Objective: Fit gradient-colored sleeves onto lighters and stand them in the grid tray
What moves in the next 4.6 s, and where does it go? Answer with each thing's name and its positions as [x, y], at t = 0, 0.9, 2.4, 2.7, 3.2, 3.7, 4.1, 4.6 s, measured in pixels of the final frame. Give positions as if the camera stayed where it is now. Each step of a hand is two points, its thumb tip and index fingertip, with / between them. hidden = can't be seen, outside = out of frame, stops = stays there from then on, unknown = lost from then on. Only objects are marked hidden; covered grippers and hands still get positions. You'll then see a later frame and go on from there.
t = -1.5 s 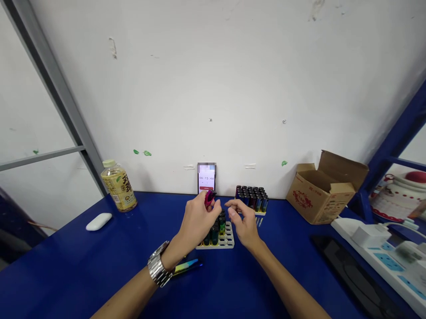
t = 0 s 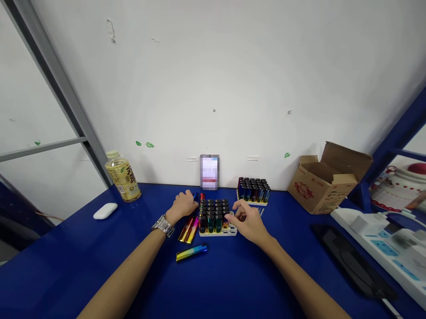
dark blue gradient lighter: hidden [250, 196] [228, 219] [226, 222] stops
pink-yellow gradient lighter: [196, 198] [211, 190] [201, 188] [199, 188] [198, 190] [191, 195] [190, 198] [191, 198]
left hand: [193, 202]/[190, 198] [212, 191]/[215, 195] [203, 187]/[205, 196] [201, 187]/[204, 193] [194, 185]/[202, 197] [199, 189]/[194, 202] [197, 194]/[191, 205] [198, 195]/[192, 205]
right hand: [227, 214]/[234, 213] [251, 190]/[246, 199] [231, 217]/[228, 222] [230, 219]/[232, 231] [227, 219]/[239, 234] stops

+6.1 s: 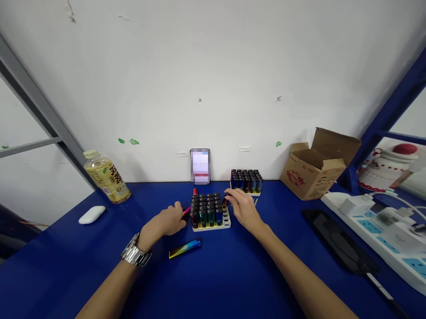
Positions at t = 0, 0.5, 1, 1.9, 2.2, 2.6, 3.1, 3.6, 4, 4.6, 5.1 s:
pink-yellow gradient lighter: [186, 212] [183, 179] [233, 194] [244, 197] [243, 212] [243, 234] [236, 214] [238, 214] [235, 199] [225, 205] [225, 206]
red-gold gradient lighter: [182, 209] [177, 180] [207, 195] [191, 188] [191, 189] [191, 190] [188, 188] [188, 188] [187, 188] [186, 191] [178, 195]
left hand: [182, 219]/[180, 217] [184, 189]/[182, 179] [206, 202]/[209, 188] [196, 193]/[192, 185] [195, 193]/[193, 186] [196, 193]/[193, 186] [193, 192]/[190, 185] [192, 192]/[190, 185] [192, 191]/[190, 183] [192, 188]/[190, 197] [189, 190]/[177, 205]
right hand: [227, 194]/[221, 193] [221, 201]/[218, 185] [232, 192]/[225, 187] [235, 194]/[243, 207] unknown

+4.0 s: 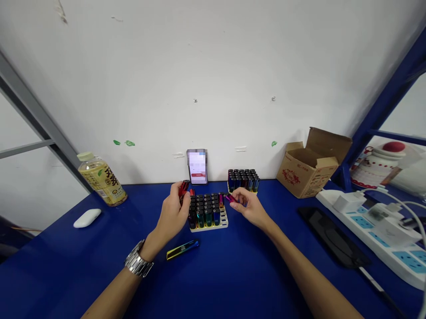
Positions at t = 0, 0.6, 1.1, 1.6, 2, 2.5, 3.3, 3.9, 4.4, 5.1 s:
pink-yellow gradient lighter: [232, 198] [222, 205] [222, 206] [222, 205] [222, 207] [222, 207] hidden hidden hidden hidden
red-gold gradient lighter: [184, 189] [182, 192] [175, 196] [178, 199] [197, 202] [229, 194] [223, 204] stops
blue-yellow gradient lighter: [182, 250] [182, 250] [182, 250] [182, 250] [182, 250] [181, 222] [181, 201] [186, 193] [186, 176] [200, 178]
red-gold gradient lighter: [192, 192] [192, 192] [192, 192] [192, 192] [192, 192] [192, 192] [192, 192] [192, 193] [204, 184] [245, 191]
left hand: [189, 192]/[187, 184] [189, 188]/[186, 197] [185, 191]/[174, 206] [186, 193]/[175, 209] [204, 207]/[200, 204] [196, 226]/[194, 226] [181, 202]/[183, 200] [191, 193]/[189, 193] [199, 176]/[191, 181] [213, 173]/[210, 183]
right hand: [230, 203]/[233, 202] [223, 207]/[226, 211] [222, 210]/[227, 212] [223, 211]/[227, 212] [220, 210]/[222, 204] [240, 193]/[237, 196] [231, 202]/[229, 206] [223, 207]/[230, 217] [222, 198]/[219, 188] [238, 186]/[243, 204]

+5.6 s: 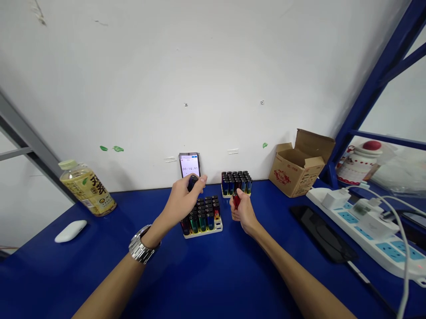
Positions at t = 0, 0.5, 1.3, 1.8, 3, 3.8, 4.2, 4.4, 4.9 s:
white grid tray of lighters: [203, 221] [203, 221] [203, 221] [203, 221] [203, 221] [202, 218] [210, 206] [230, 189] [238, 184]
white grid tray of lighters: [237, 183] [237, 183] [237, 183] [237, 183] [237, 183] [239, 185] [265, 223] [261, 233] [245, 225]
blue-yellow gradient lighter: [192, 183] [193, 184] [194, 187] [196, 191] [219, 218] [219, 219] hidden hidden hidden
red-gold gradient lighter: [236, 200] [222, 199] [219, 216] [218, 215] hidden hidden hidden hidden hidden
left hand: [207, 177]/[202, 189] [208, 177]/[202, 190] [205, 183]/[194, 195] [202, 190]/[194, 201] [210, 197]/[208, 179] [203, 231]/[187, 201] [211, 214]/[200, 193] [232, 197]/[222, 180] [227, 191]/[218, 184]
right hand: [237, 190]/[236, 206] [224, 197]/[221, 203] [217, 214]/[230, 226] [215, 217]/[226, 228] [222, 214]/[225, 220] [238, 193]/[246, 179] [272, 237]/[270, 208] [269, 252]/[266, 217] [248, 238]/[250, 209]

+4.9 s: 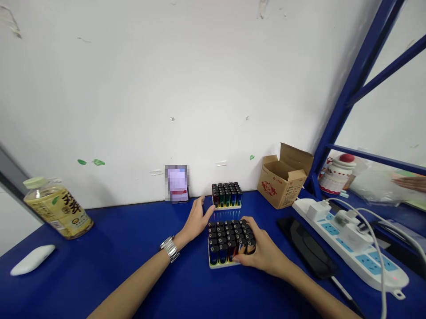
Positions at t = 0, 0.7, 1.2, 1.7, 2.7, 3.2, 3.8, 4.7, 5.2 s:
white grid tray of lighters: [230, 244] [198, 224] stops
blue-yellow gradient lighter: hidden [181, 231] [180, 230] [156, 224] [155, 226] [150, 220] [169, 218] [158, 249] [158, 249]
blue-yellow gradient lighter: hidden hidden hidden hidden [163, 219] [156, 213] [173, 212] [157, 225] [149, 231]
pink-yellow gradient lighter: hidden hidden hidden hidden [183, 223] [169, 219] [177, 212] [159, 218] [159, 225]
pink-yellow gradient lighter: hidden hidden hidden hidden hidden [183, 217] [184, 215] [176, 233] [176, 233]
left hand: [214, 206]/[206, 197] [169, 187]/[172, 192] [172, 212]/[172, 220] [167, 223]/[165, 221] [168, 218]/[165, 220] [165, 208]/[165, 214] [186, 212]/[184, 211] [161, 220]/[158, 224] [156, 214]/[159, 210]
right hand: [234, 258]/[236, 225] [201, 235]/[205, 206] stops

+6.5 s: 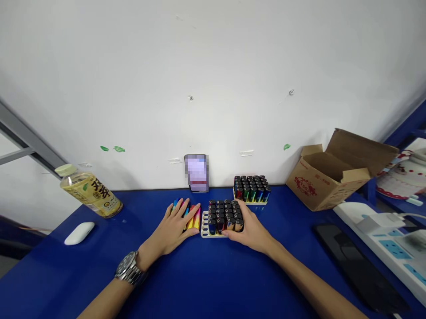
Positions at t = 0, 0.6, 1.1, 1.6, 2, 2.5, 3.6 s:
pink-yellow gradient lighter: [197, 219] [202, 207] stops
red-gold gradient lighter: [190, 221] [191, 214] [194, 207] stops
bunch of gradient lighters: hidden hidden hidden [201, 223] [204, 224] [202, 216] [177, 232]
left hand: [196, 228]/[199, 204] [194, 220]/[194, 200] [213, 228]/[212, 224] [210, 219]/[208, 222] [211, 221]/[209, 219] [211, 213]/[208, 209] [194, 222]/[180, 227]

